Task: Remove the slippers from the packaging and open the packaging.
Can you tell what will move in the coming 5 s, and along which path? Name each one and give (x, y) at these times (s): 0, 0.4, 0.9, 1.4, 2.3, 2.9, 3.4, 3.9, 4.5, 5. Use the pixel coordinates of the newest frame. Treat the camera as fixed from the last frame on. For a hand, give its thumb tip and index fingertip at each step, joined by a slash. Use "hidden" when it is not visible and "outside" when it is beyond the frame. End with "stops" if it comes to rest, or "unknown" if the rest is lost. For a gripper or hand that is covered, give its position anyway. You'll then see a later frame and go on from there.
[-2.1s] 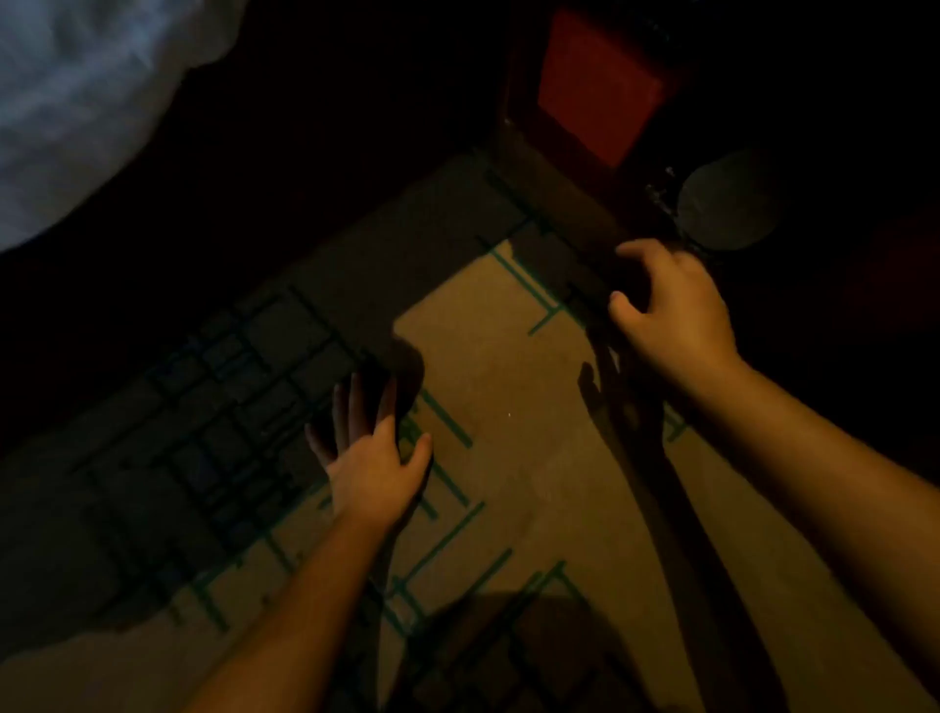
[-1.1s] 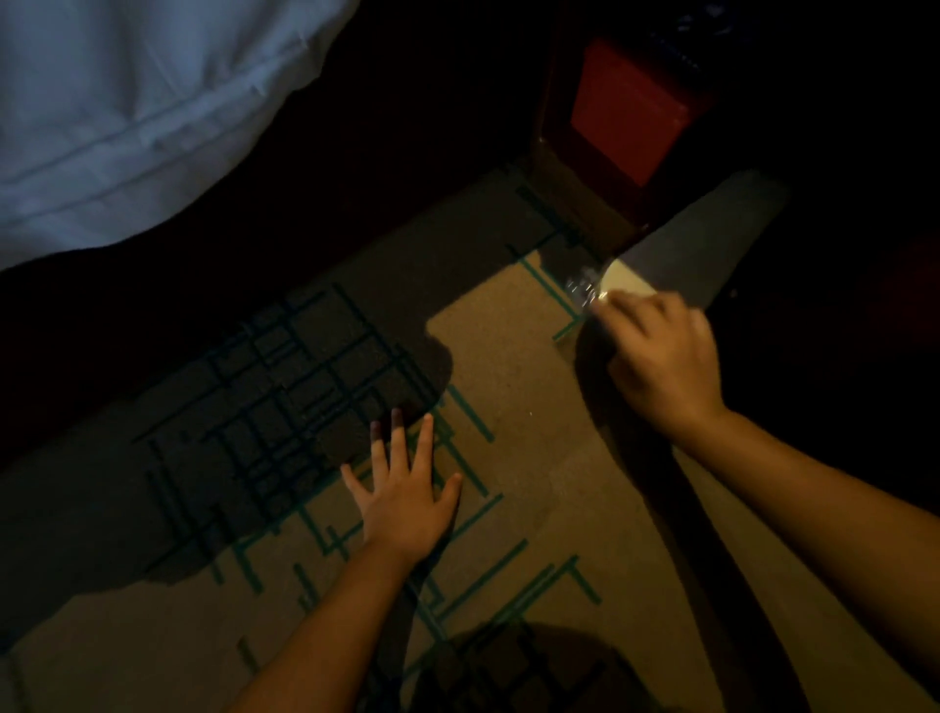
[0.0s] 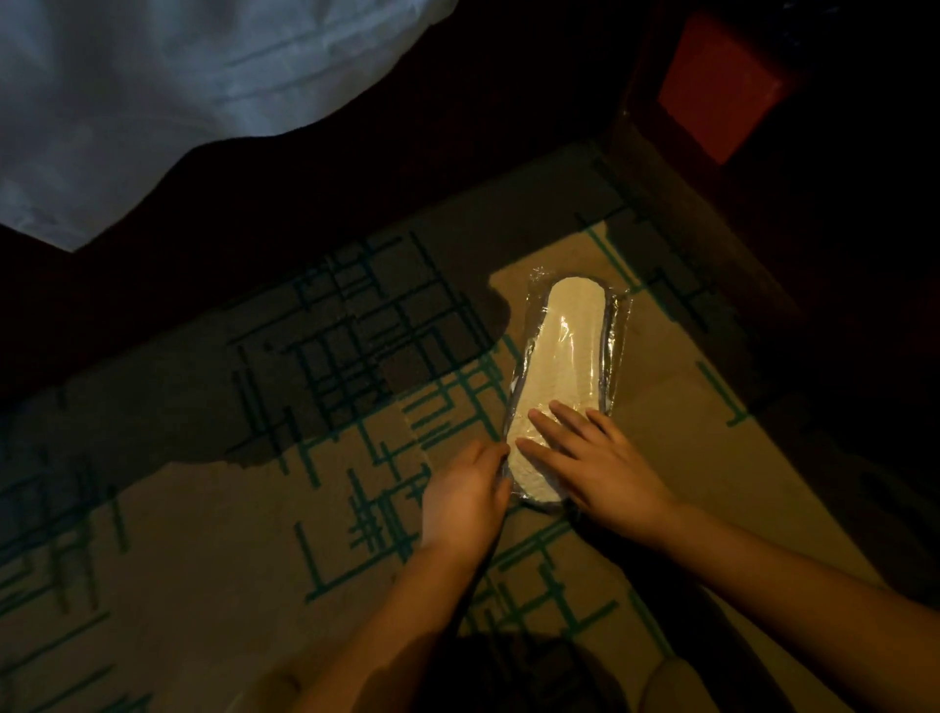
white slipper with grey trim: (561, 385) (557, 365) (550, 367) (532, 351) (522, 352) (535, 333) (534, 343) (521, 373) (515, 382) (518, 371)
clear plastic wrapper: (564, 382) (559, 365) (551, 369) (534, 362) (525, 357) (537, 339) (533, 343) (509, 349) (492, 348) (488, 326)
left hand: (512, 470)/(512, 439) (509, 492)/(512, 486) (515, 532)/(508, 458) (520, 559)/(523, 481) (496, 425)/(504, 429) (531, 387)/(527, 396) (527, 404)/(525, 405) (491, 388)/(493, 386) (517, 414)/(515, 409) (502, 390)/(507, 392)
right hand: (556, 484)/(522, 440) (558, 445)/(516, 403) (552, 449)/(524, 386) (544, 432)/(514, 385) (548, 478)/(548, 466) (559, 437)/(547, 429) (585, 420)/(584, 415) (574, 451)/(579, 438) (571, 449)/(590, 398) (576, 444)/(599, 378)

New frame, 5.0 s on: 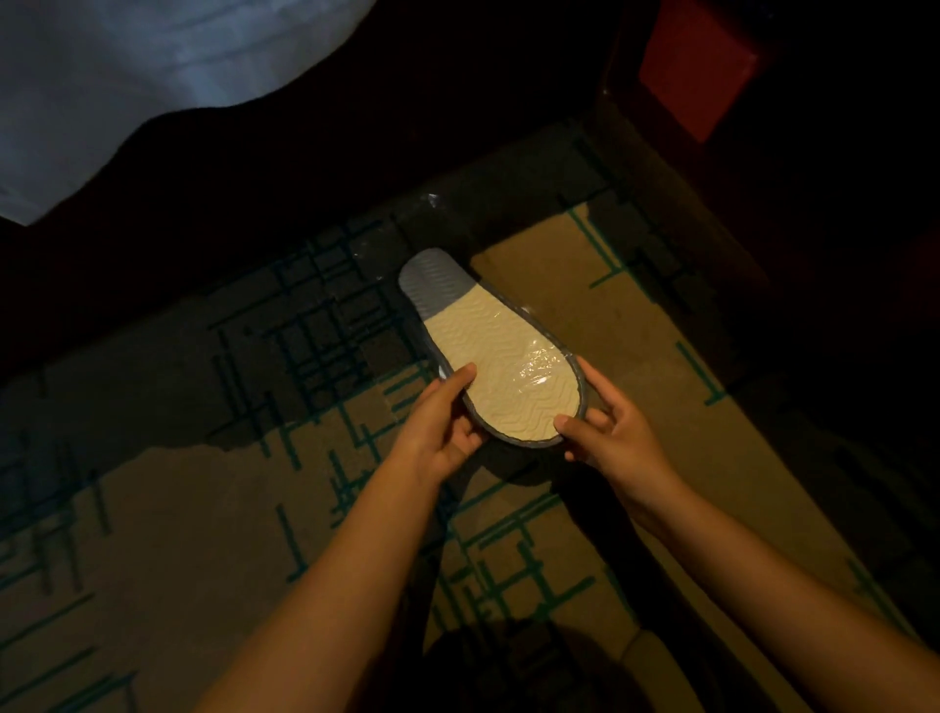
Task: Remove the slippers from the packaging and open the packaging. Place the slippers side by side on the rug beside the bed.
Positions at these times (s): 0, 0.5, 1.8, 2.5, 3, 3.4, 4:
white slipper with grey trim: (493, 350) (479, 355) (525, 357) (518, 358) (517, 346) (521, 356) (503, 358)
clear plastic wrapper: (464, 306) (442, 304) (371, 372) (552, 314) (670, 324) (681, 283) (681, 283)
left hand: (480, 370)/(485, 372) (453, 354)/(464, 357) (405, 413)/(395, 390) (520, 419)/(520, 380) (560, 387)/(547, 345) (549, 452)/(533, 371) (574, 454)/(498, 378)
right hand: (551, 422)/(573, 355) (543, 408)/(553, 350) (566, 428)/(578, 402) (596, 370)/(606, 354) (750, 306)/(761, 294) (669, 341)/(668, 336) (573, 394)/(545, 382)

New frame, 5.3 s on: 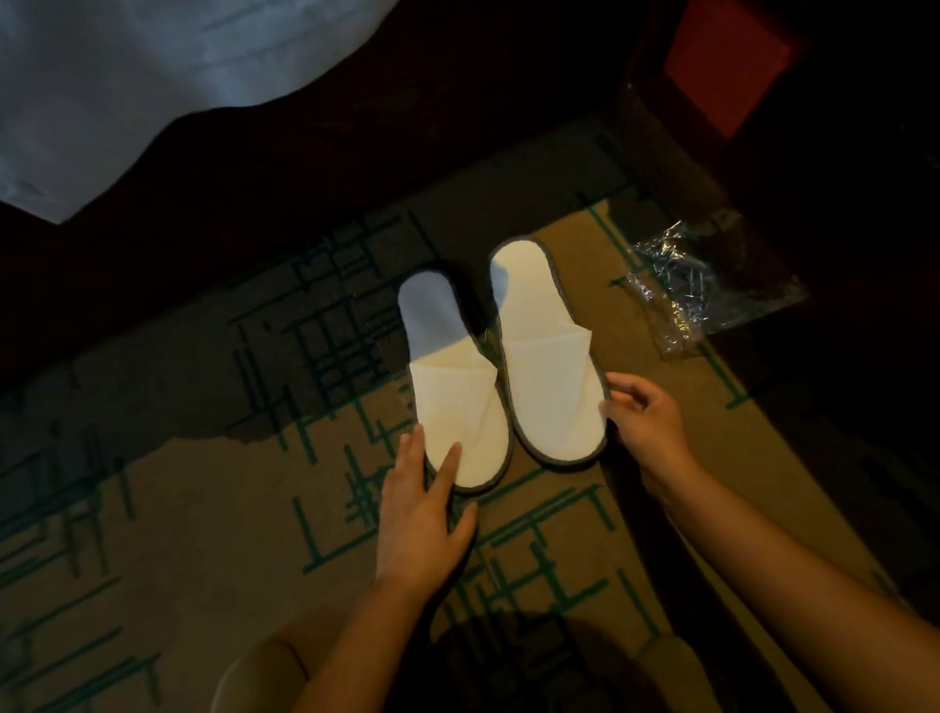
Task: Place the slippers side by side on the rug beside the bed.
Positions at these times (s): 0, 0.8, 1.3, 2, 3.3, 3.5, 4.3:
white slipper with grey trim: (454, 382) (456, 352) (394, 388) (404, 380) (404, 314) stops
white slipper with grey trim: (546, 353) (510, 346) (478, 355) (512, 335) (482, 280) stops
left hand: (475, 502)/(453, 436) (438, 433)/(417, 404) (381, 461)/(354, 435) (461, 472)/(428, 406) (463, 399)/(435, 335) stops
right hand: (600, 402)/(598, 373) (527, 395)/(522, 375) (486, 461)/(466, 389) (528, 442)/(506, 373) (515, 376)/(487, 317) (515, 373)/(487, 314) (508, 369)/(488, 315)

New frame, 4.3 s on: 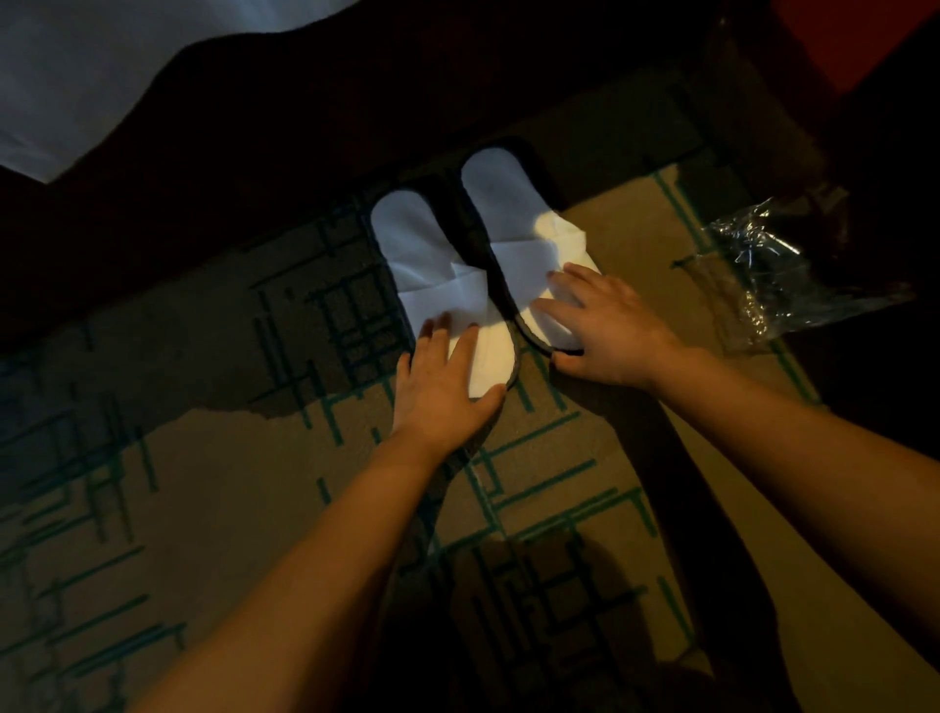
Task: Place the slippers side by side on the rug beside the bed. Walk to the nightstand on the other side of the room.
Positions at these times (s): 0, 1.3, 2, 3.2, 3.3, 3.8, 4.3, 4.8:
white slipper with grey trim: (441, 291) (393, 291) (393, 291) hidden hidden hidden hidden hidden
white slipper with grey trim: (529, 250) (518, 227) (518, 227) hidden hidden hidden hidden hidden

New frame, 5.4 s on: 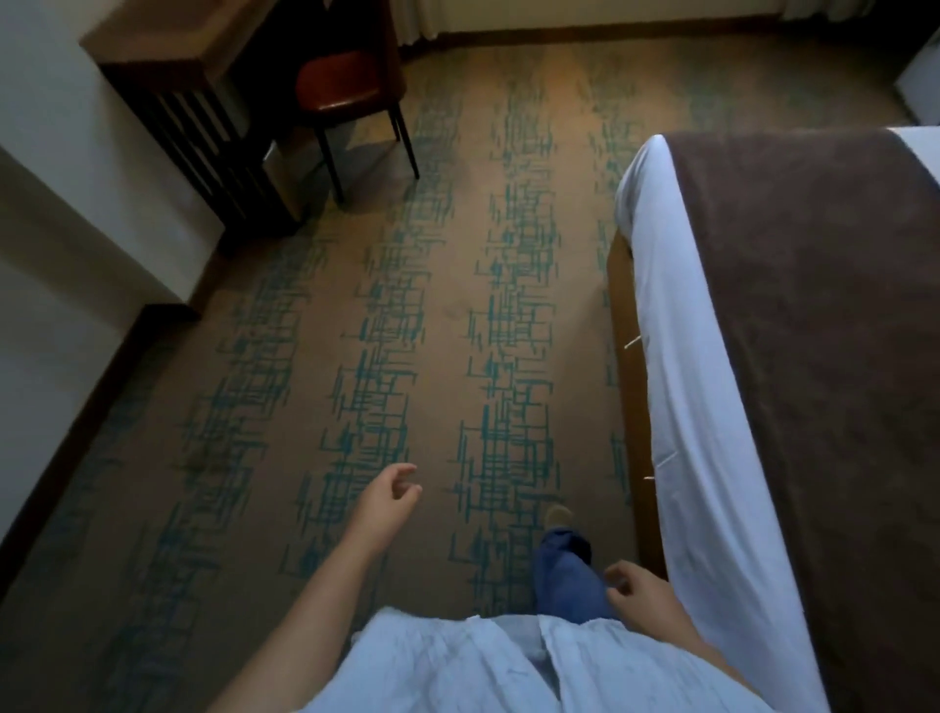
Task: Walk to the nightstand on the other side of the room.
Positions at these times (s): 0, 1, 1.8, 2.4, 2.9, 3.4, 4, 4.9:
left hand: (418, 489)/(416, 472) (475, 168)/(475, 169) (551, 64)/(550, 68) outside outside outside outside outside
right hand: (607, 590)/(604, 585) (593, 199)/(592, 203) (652, 48)/(652, 57) (695, 37)/(694, 46) (826, 12)/(822, 25) outside/(929, 9) outside outside

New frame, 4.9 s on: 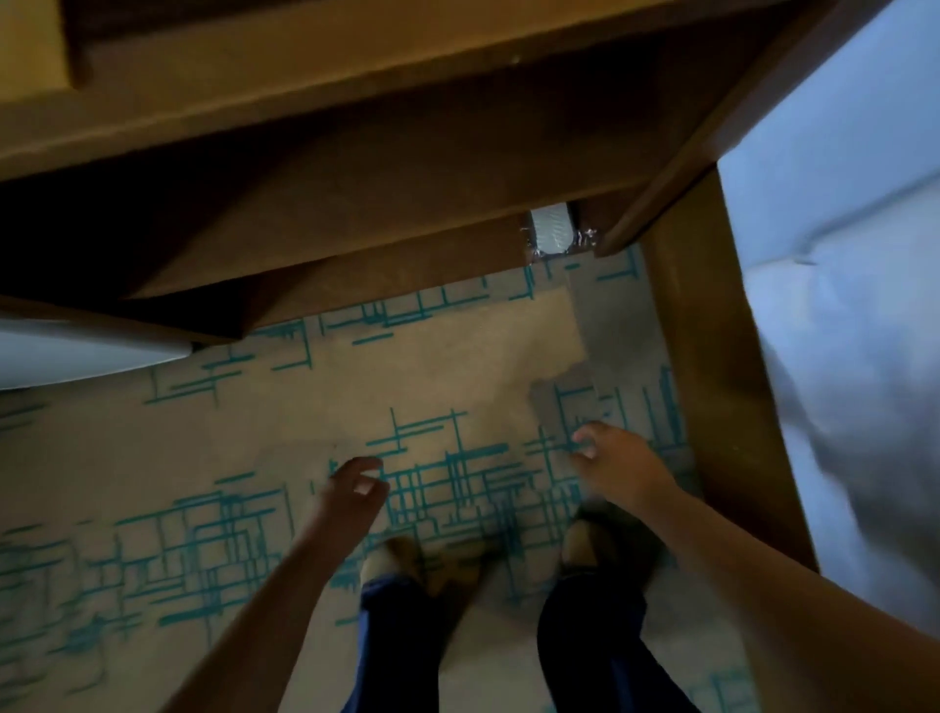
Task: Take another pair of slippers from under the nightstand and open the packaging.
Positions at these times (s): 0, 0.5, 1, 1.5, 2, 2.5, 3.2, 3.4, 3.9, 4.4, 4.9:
pair of slippers in clear plastic: (551, 225) (551, 225) (551, 225) (538, 207) (528, 286) (507, 355) (482, 359) (486, 366) (485, 364) (499, 359) (501, 362)
left hand: (381, 487)/(385, 470) (453, 369)/(435, 342) (470, 368)/(451, 339) (469, 369)/(450, 342) (473, 362)/(455, 338) (501, 385)/(508, 381) (480, 385)/(483, 374) (486, 389)/(489, 387) (490, 391)/(486, 383) (501, 387)/(499, 385) (509, 389)/(505, 389)
right hand: (568, 446)/(569, 433) (563, 376)/(565, 360) (543, 296)/(549, 259) (551, 265)/(537, 228) (530, 349)/(524, 320) (515, 423)/(507, 396) (528, 383)/(520, 365) (530, 386)/(520, 372) (533, 416)/(531, 416) (555, 393)/(561, 387) (533, 396)/(537, 389)

